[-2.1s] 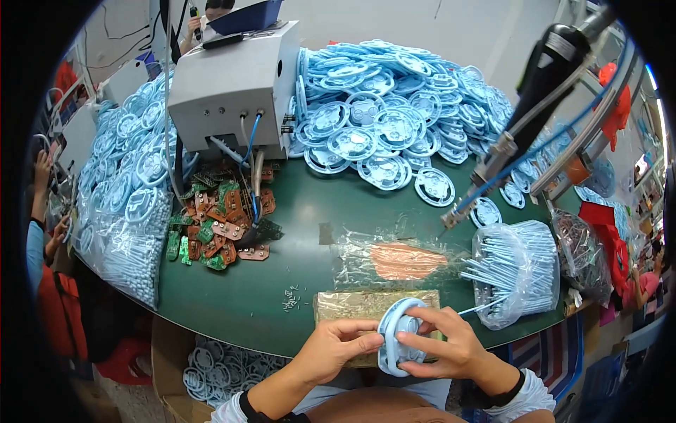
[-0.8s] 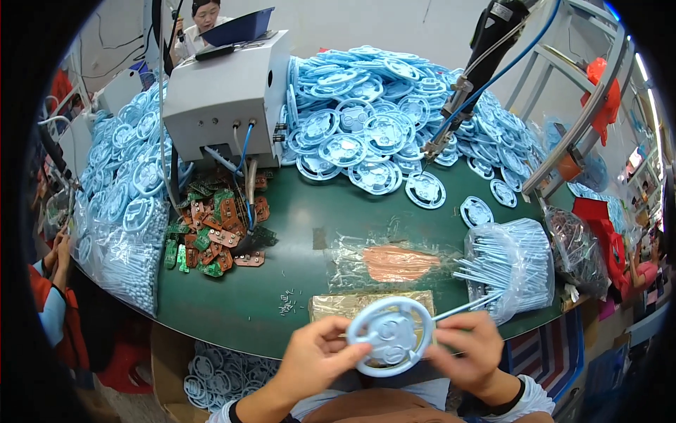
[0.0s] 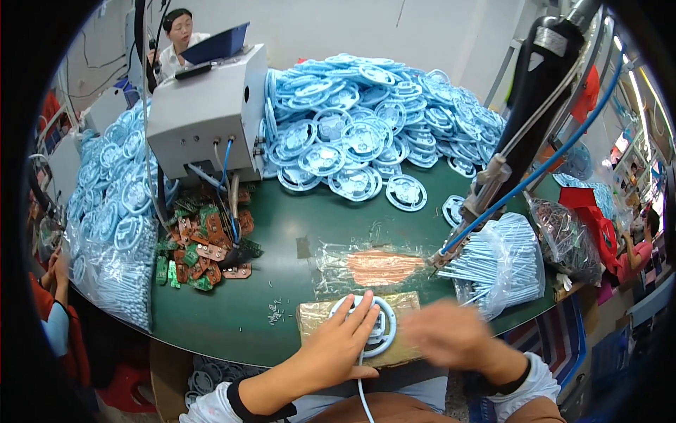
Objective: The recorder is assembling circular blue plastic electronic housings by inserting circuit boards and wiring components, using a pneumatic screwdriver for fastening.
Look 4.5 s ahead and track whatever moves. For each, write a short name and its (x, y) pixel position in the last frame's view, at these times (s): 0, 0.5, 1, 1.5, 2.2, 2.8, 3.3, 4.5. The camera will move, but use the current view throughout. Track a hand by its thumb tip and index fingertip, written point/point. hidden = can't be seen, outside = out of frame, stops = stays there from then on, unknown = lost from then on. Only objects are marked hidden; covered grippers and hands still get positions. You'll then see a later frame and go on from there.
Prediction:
round blue plastic housing with rod: (365, 325) (364, 325) (371, 323) (372, 323) (373, 323) (369, 328) (351, 337) (360, 343)
black pneumatic screwdriver: (525, 122) (518, 213) (473, 303) (495, 345) (468, 337) (425, 338) (537, 302) (506, 275)
left hand: (369, 366)/(376, 308) (360, 355)/(374, 300) (363, 355)/(377, 300) unknown
right hand: (424, 327)/(421, 316) (518, 169)/(487, 101) (479, 297)/(504, 200) (567, 384)/(614, 276) (491, 356)/(491, 319) (424, 393)/(408, 361) (592, 329)/(596, 309) (490, 250)/(472, 167)

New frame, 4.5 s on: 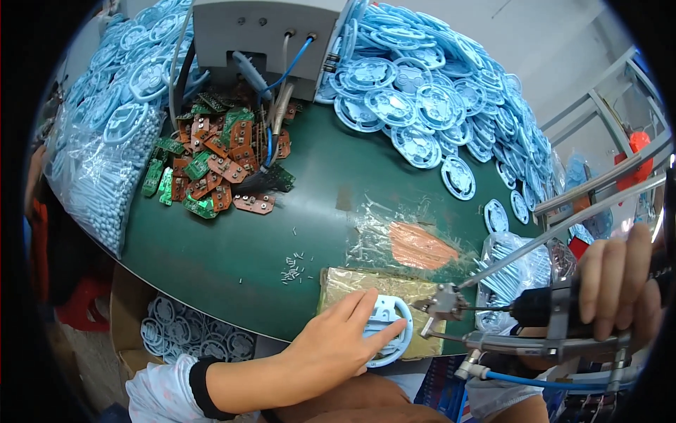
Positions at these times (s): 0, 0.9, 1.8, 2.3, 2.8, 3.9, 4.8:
round blue plastic housing with rod: (379, 330) (367, 329) (382, 330) (231, 379) hidden hidden hidden
black pneumatic screwdriver: (568, 307) (515, 342) (594, 319) (566, 269) (569, 229) (586, 170) (586, 170)
round blue plastic housing base: (519, 206) (519, 206) (519, 206) (519, 206) hidden (517, 205) (547, 191)
brown circuit board: hidden hidden hidden hidden (152, 154) hidden (351, 327)
left hand: (357, 356)/(398, 322) (353, 353)/(368, 274) (361, 376)/(336, 343) (200, 308)/(203, 291) (143, 170)/(144, 167) (331, 328)/(343, 320) (351, 316)/(355, 307)

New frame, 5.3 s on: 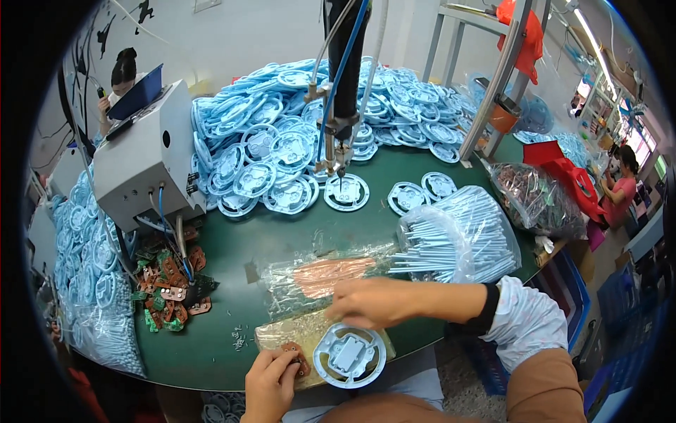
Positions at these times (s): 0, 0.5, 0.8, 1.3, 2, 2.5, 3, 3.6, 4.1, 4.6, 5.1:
black pneumatic screwdriver: (343, 69) (343, 69) (343, 69) (343, 69) (343, 69) (343, 69) (412, 98) (431, 313) (413, 315) (397, 310) (354, 301)
round blue plastic housing base: (350, 355) (350, 355) (334, 347) (339, 347) (339, 347) (341, 346) (339, 347) (332, 344) (339, 345) (336, 350) (334, 349)
brown circuit board: (296, 361) (330, 362) (328, 370) (338, 370) (340, 349) (343, 348) (341, 344) (334, 340) (341, 340) (338, 351) (337, 350)
thin blue plastic rod: hidden (419, 295) (439, 321) (405, 331) (402, 331) (403, 332) (394, 332) hidden hidden (382, 338) (375, 337)
left hand: (297, 367)/(297, 355) (323, 368)/(328, 359) (328, 375)/(327, 366) (333, 376)/(336, 366) (337, 360)/(340, 348) (345, 368)/(348, 347) (342, 369)/(354, 345) (344, 372)/(346, 354) (346, 370)/(346, 350) (346, 389)/(332, 356) (346, 388)/(332, 355)
right hand: (357, 323)/(342, 315) (433, 295)/(429, 292) (423, 329)/(413, 322) (394, 341)/(386, 337) (391, 342)/(383, 335) (392, 341)/(384, 334) (380, 103)/(349, 99) (411, 319)/(405, 286) (411, 320)/(397, 284) (363, 346)/(349, 307) (275, 290)/(282, 268)

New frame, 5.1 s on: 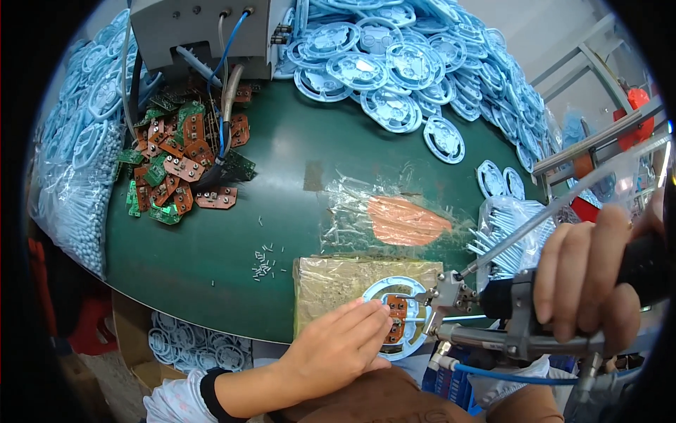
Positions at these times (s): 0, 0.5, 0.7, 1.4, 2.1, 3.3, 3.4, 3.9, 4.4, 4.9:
black pneumatic screwdriver: (549, 294) (568, 365) (545, 356) (568, 371) (610, 284) (613, 97) stops
round blue plastic housing base: (396, 317) (390, 304) (390, 304) (389, 304) (382, 304) hidden hidden hidden hidden hidden
brown circuit board: (395, 318) (388, 304) (388, 304) (386, 304) (379, 302) hidden hidden hidden hidden hidden
thin blue plastic rod: (449, 319) (442, 306) (441, 306) (440, 306) (448, 303) (471, 303) (471, 305) (429, 287) (439, 294) (443, 295)
round blue plastic housing cover: hidden hidden hidden hidden hidden (464, 206) (466, 210) (452, 239) (439, 261) (428, 279)
left hand: (387, 365)/(389, 323) (380, 351)/(381, 310) unknown

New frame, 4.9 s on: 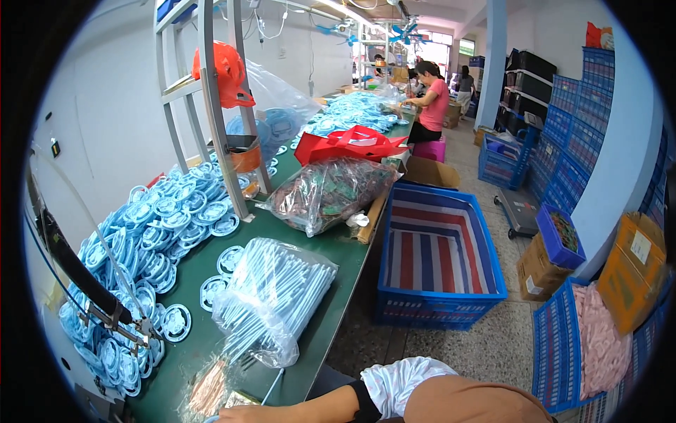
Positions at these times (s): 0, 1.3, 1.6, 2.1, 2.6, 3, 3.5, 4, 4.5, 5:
black pneumatic screwdriver: (87, 283) (87, 283) (87, 283) (87, 283) (87, 283) (87, 283) (87, 283) (87, 283) (87, 283) (153, 422)
thin blue plastic rod: (271, 388) (247, 394) (227, 410) (227, 414) (222, 422) outside (141, 393) (244, 401) hidden hidden
round blue plastic housing cover: (214, 420) outside outside outside outside outside outside outside outside outside
right hand: outside outside outside outside outside outside outside outside (142, 311)/(134, 285) (114, 398)/(126, 397)

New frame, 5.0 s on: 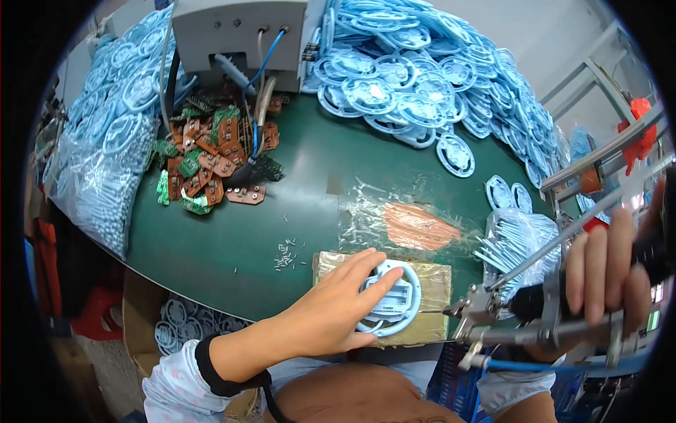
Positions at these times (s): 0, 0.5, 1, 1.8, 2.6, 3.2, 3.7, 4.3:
black pneumatic screwdriver: (576, 291) (535, 325) (541, 386) (546, 399) (582, 341) (541, 286) (597, 286) (538, 254)
round blue plastic housing base: (386, 298) (389, 299) (386, 299) (385, 298) (379, 298) (359, 301) (371, 311) (375, 311)
round blue plastic housing cover: (388, 297) (391, 298) (388, 298) (387, 297) (381, 296) (361, 299) (373, 310) (377, 310)
left hand: (372, 336)/(402, 271) (372, 336)/(404, 274) (372, 330)/(401, 271) (374, 329)/(400, 272) (365, 328)/(391, 269) (354, 340)/(398, 306) (363, 343)/(405, 309) (361, 339)/(398, 302)
right hand: (640, 261)/(623, 263) (590, 334)/(590, 317) (602, 398)/(633, 351) unknown

